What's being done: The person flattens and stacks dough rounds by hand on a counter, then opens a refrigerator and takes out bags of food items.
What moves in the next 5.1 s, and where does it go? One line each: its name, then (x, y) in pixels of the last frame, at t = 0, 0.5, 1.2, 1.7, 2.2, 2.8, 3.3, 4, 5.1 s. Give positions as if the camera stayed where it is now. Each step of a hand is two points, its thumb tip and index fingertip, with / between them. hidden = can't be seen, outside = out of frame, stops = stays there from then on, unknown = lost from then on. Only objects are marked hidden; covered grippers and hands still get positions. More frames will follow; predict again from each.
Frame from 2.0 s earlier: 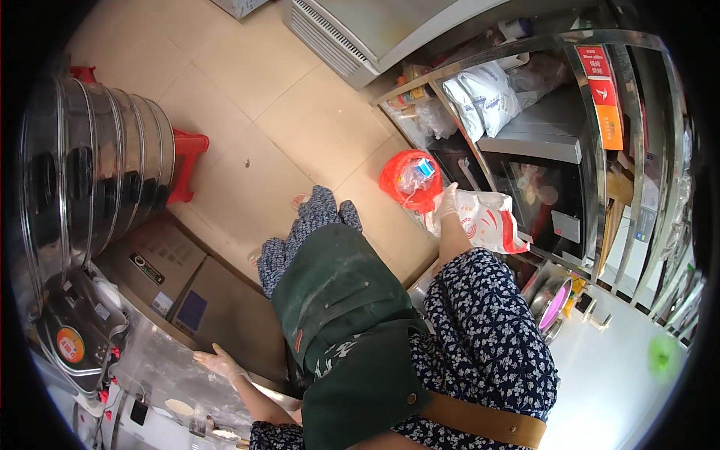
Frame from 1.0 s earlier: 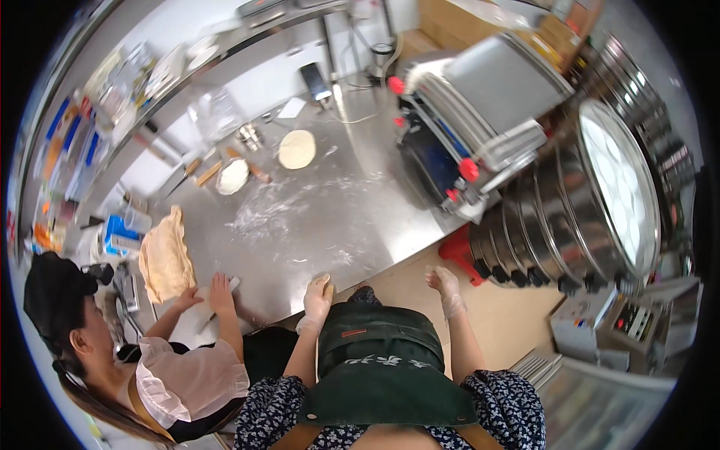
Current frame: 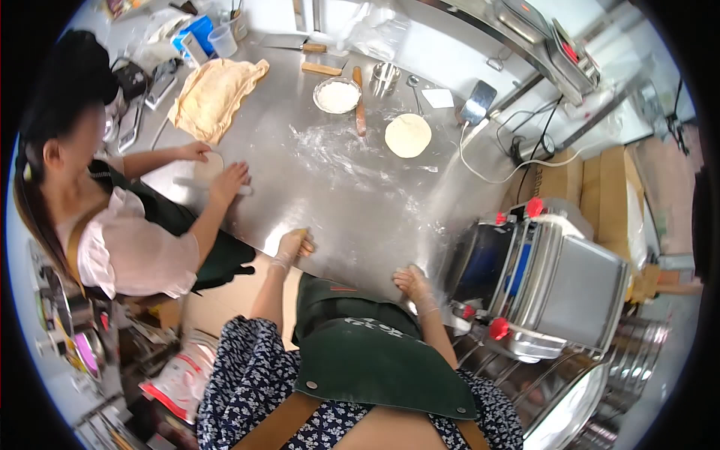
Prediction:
right hand: (408, 264)/(395, 270) (407, 260)/(393, 268) (407, 261)/(391, 269) (406, 260)/(390, 267) (405, 261)/(389, 269) (355, 251)/(353, 234) (393, 255)/(384, 258) (400, 257)/(392, 259) (402, 257)/(395, 259)

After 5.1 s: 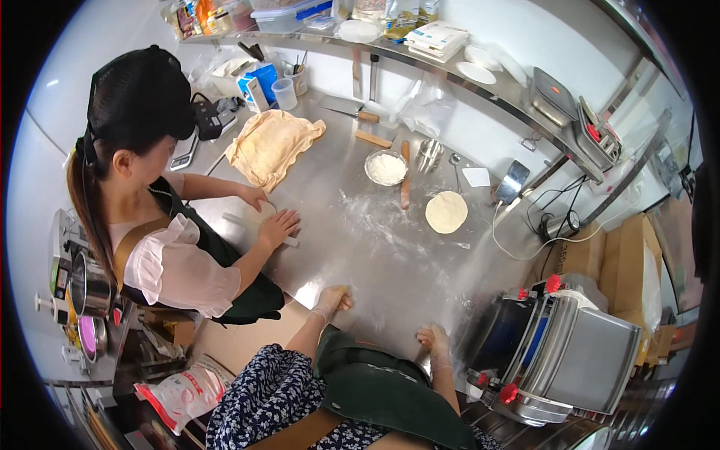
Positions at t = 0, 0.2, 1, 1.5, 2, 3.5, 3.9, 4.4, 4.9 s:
left hand: (346, 288)/(349, 297) (345, 289)/(349, 298) (344, 289)/(346, 297) (346, 288)/(349, 296) (344, 286)/(346, 295) (335, 281)/(337, 290) (332, 285)/(335, 294) (351, 286)/(353, 293) (361, 286)/(361, 295)
right hand: (432, 325)/(425, 327) (433, 325)/(426, 327) (430, 326)/(423, 328) (431, 325)/(423, 327) (430, 324)/(420, 325) (425, 327)/(415, 328) (423, 328)/(411, 331) (428, 328)/(418, 330) (420, 286)/(419, 288)

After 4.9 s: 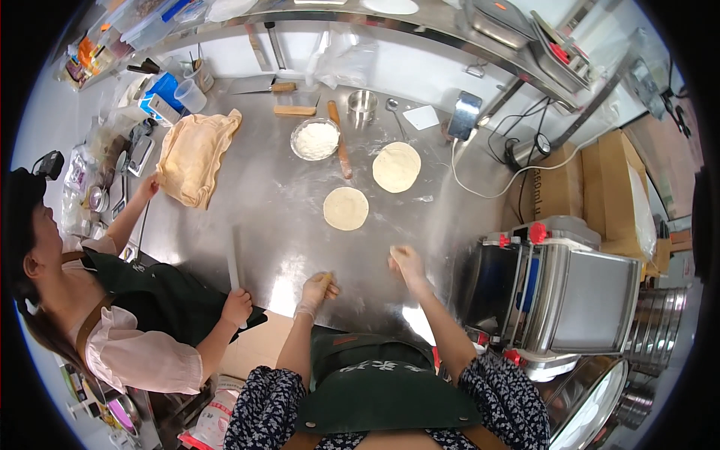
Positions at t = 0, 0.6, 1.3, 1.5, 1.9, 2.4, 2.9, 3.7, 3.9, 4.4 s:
wooden rolling pin: (340, 139) (343, 133) (384, 264) (382, 278) (381, 272) (382, 266) (383, 265) (384, 283) (383, 274) (381, 293)
flat dough round: (345, 209) (345, 209) (358, 220) (342, 210) (362, 251) (363, 249) (362, 252) (369, 262) stops
left hand: (332, 271)/(336, 280) (329, 254)/(330, 257) (353, 219)/(349, 213) (341, 215)/(337, 210) (356, 252)/(352, 246) (358, 250)/(353, 247) (362, 249)/(362, 243) (367, 250)/(370, 247) (365, 251)/(366, 248) (355, 252)/(354, 252)
right hand: (394, 253)/(393, 254) (344, 156)/(354, 143) (380, 281)/(383, 259) (367, 290)/(368, 267) (369, 266)/(391, 249) (377, 248)/(399, 235) (376, 244)/(397, 230) (380, 273)/(400, 257) (379, 252)/(401, 236) (376, 297)/(394, 277)

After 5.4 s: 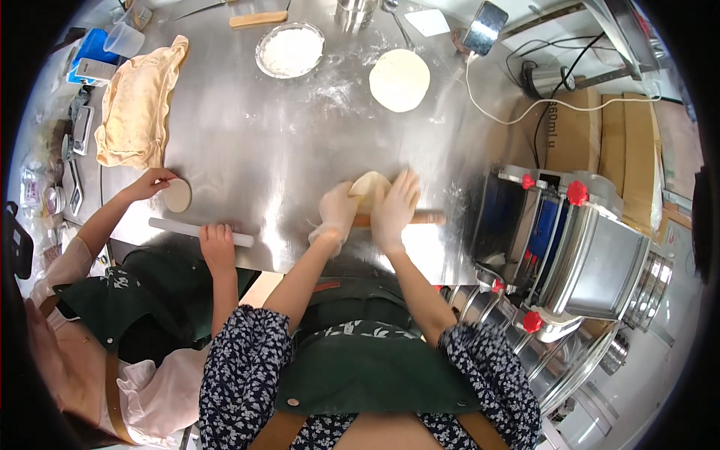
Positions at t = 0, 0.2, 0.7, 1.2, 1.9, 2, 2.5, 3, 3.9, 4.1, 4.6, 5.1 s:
wooden rolling pin: (389, 218) (389, 239) (392, 219) (391, 238) (388, 234) (390, 241) (392, 212) (394, 240) (388, 232) (393, 241) (393, 212) (393, 224)
flat dough round: (369, 197) (356, 197) (362, 202) (356, 201) (362, 203) (351, 195) (364, 201) (315, 155) (361, 205) (358, 202) (361, 200) (366, 206)
left hand: (357, 197)/(351, 192) (351, 191)/(350, 187) (348, 197)/(344, 193) (350, 190)/(346, 182) (351, 200)/(345, 196) (345, 191)/(344, 188) (350, 199)/(347, 192) (317, 155)/(315, 151) (346, 195)/(343, 192) (350, 191)/(349, 185) (347, 201)/(340, 198) (357, 196)/(352, 187)
right hand: (380, 188)/(405, 171) (376, 237)/(395, 211) (381, 182)/(410, 164) (377, 228)/(401, 204) (380, 222)/(399, 199) (379, 237)/(399, 211) (380, 177)/(405, 156) (382, 239)/(400, 212) (379, 213)/(399, 190) (381, 232)/(400, 205) (384, 178)/(410, 158) (380, 197)/(406, 173)

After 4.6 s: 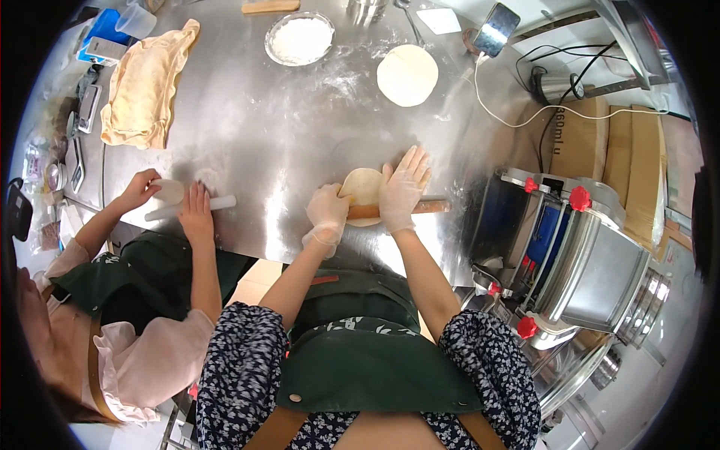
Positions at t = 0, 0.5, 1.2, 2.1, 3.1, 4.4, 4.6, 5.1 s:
wooden rolling pin: (394, 208) (393, 220) (392, 240) (391, 241) (393, 226) (395, 240) stops
flat dough round: (363, 196) (367, 201) (353, 190) (354, 194) (362, 206) (384, 161) (375, 181) (398, 167)
left hand: (349, 196)/(342, 192) (360, 191)/(355, 181) (348, 184)/(344, 177) (346, 188)/(341, 183) (352, 190)/(349, 182) (372, 177)/(361, 149) (376, 174)/(357, 132) (418, 217)/(418, 171)
right hand: (387, 175)/(414, 157) (382, 193)/(410, 171) (379, 237)/(397, 212) (379, 237)/(399, 210) (378, 207)/(400, 180) (386, 155)/(368, 140) (373, 162)/(355, 133) (406, 142)/(376, 124)

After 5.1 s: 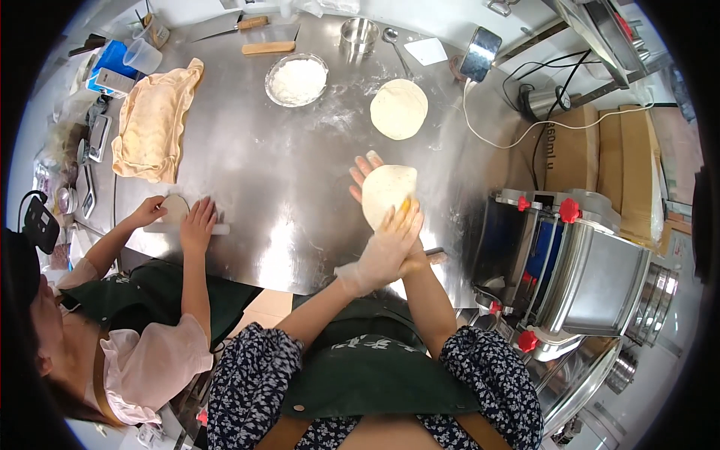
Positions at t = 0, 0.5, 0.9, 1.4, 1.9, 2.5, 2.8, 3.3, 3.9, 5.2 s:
wooden rolling pin: (397, 264) (397, 264) (397, 264) (397, 264) (392, 267) (446, 119) (451, 105) (451, 105) (451, 105) hidden
flat dough round: (388, 197) (346, 203) (345, 162) (386, 123) (388, 126) (388, 126) (388, 126) (388, 126) (388, 126) hidden
left hand: (413, 242)/(409, 199) (334, 191)/(353, 176) (319, 155)/(338, 150) (373, 131)/(373, 127) (344, 179)/(343, 171) (327, 218)/(323, 200) (320, 220)/(317, 202) (321, 214)/(318, 198) (354, 189)/(349, 175) (466, 323)/(472, 315)
right hand: (395, 172)/(367, 157) (391, 182)/(377, 177) (410, 192)/(394, 189) (414, 199)/(401, 197) (386, 274)/(385, 250) (436, 135)/(451, 122) (424, 149)/(440, 130) (402, 271)/(413, 251) (411, 255)/(426, 241) (413, 387)/(411, 388)

